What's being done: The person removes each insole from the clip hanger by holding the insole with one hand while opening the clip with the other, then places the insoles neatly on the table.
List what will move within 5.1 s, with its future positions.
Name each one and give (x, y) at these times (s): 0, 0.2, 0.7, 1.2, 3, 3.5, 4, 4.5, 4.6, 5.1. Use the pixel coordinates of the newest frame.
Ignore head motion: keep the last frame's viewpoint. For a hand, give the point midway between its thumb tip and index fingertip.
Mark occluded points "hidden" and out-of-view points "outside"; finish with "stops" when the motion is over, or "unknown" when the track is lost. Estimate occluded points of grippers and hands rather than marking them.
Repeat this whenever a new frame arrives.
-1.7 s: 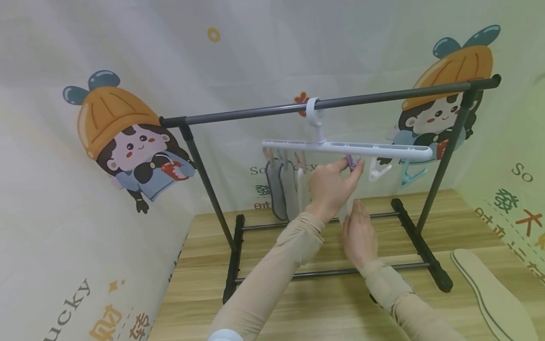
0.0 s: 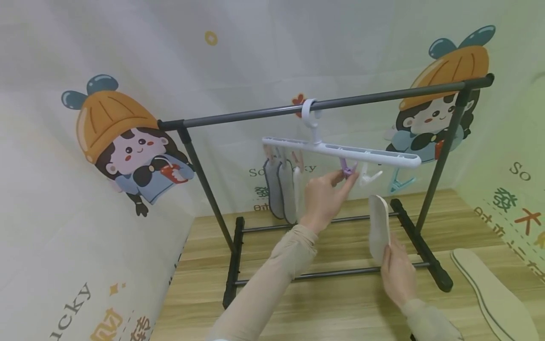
white insole: (379, 229) (380, 231) (388, 230) (410, 237) hidden hidden (483, 271) (491, 289) stops
left hand: (342, 175) (342, 184) (336, 195) (327, 197) (323, 212) (322, 215) (318, 216) (306, 210) (303, 208) (293, 198)
right hand: (374, 235) (375, 236) (384, 240) (409, 242) unknown

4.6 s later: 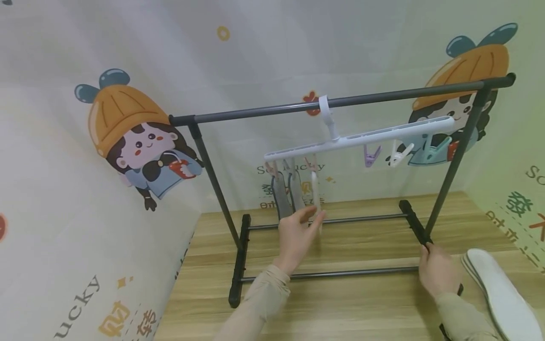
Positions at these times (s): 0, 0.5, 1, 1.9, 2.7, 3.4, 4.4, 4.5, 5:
white insole: (316, 196) (316, 196) (316, 196) (316, 196) (325, 203) (324, 203) (328, 207) (328, 211) (343, 214)
left hand: (311, 207) (302, 197) (301, 184) (302, 167) (311, 170) (307, 170) (306, 170) (305, 170) (302, 171)
right hand: (407, 242) (370, 231) (341, 227) (310, 216) (309, 216) (314, 214) (323, 220) (324, 222) (337, 225)

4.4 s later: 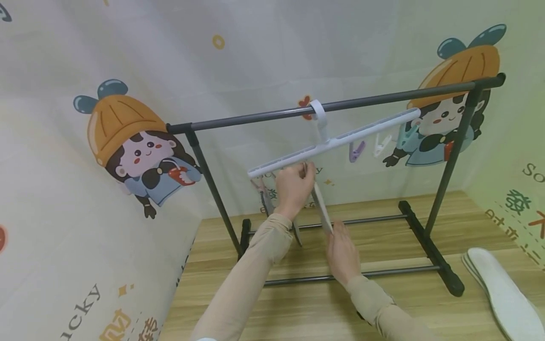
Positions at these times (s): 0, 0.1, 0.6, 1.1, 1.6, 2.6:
white insole: (323, 208) (323, 212) (337, 216) (351, 216) (369, 219) (420, 236)
left hand: (303, 173) (302, 173) (299, 174) (301, 178) (304, 194) (305, 210)
right hand: (323, 223) (324, 225) (337, 228) (350, 229) (367, 231) (419, 245)

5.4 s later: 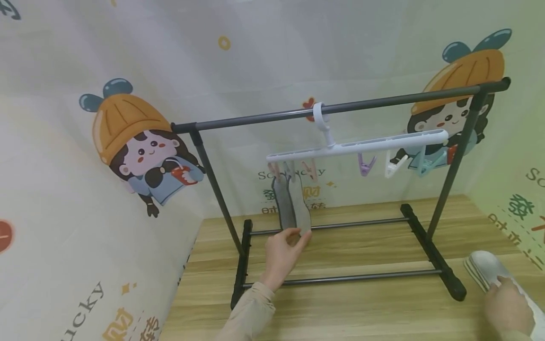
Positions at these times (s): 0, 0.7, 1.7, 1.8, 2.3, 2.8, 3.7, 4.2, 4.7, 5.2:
white insole: (499, 278) (501, 289) stops
gray insole with dark backing: (299, 204) (299, 204) (299, 204) (299, 204) (299, 204) (299, 204) (299, 204) (286, 211) stops
left hand: (299, 226) (289, 225) (283, 220) (282, 218) (279, 212) (278, 204) (280, 190) (279, 177) stops
right hand: (475, 276) (380, 251) (338, 241) (334, 240) (315, 238) (302, 231) (293, 221) stops

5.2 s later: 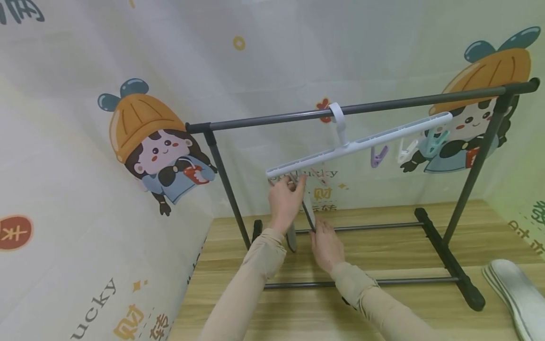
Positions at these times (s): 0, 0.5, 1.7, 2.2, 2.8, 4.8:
gray insole with dark backing: (309, 211) (310, 213) (333, 226) (350, 227) (382, 230) hidden
left hand: (294, 177) (294, 180) (291, 180) (296, 205) (298, 219) (301, 229)
right hand: (305, 221) (306, 222) (336, 238) (352, 240) (378, 243) unknown

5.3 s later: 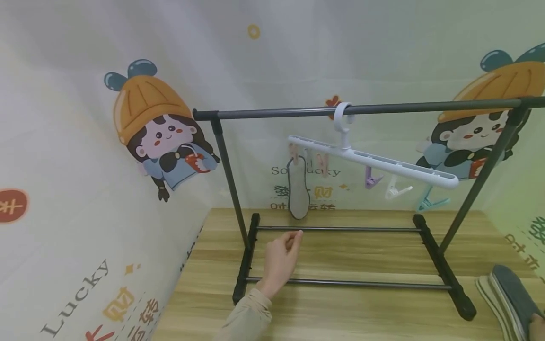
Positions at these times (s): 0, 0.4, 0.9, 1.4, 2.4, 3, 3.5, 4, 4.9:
left hand: (293, 227) (292, 228) (289, 225) (287, 223) (282, 211) (278, 200) (277, 187) (277, 177) (283, 158)

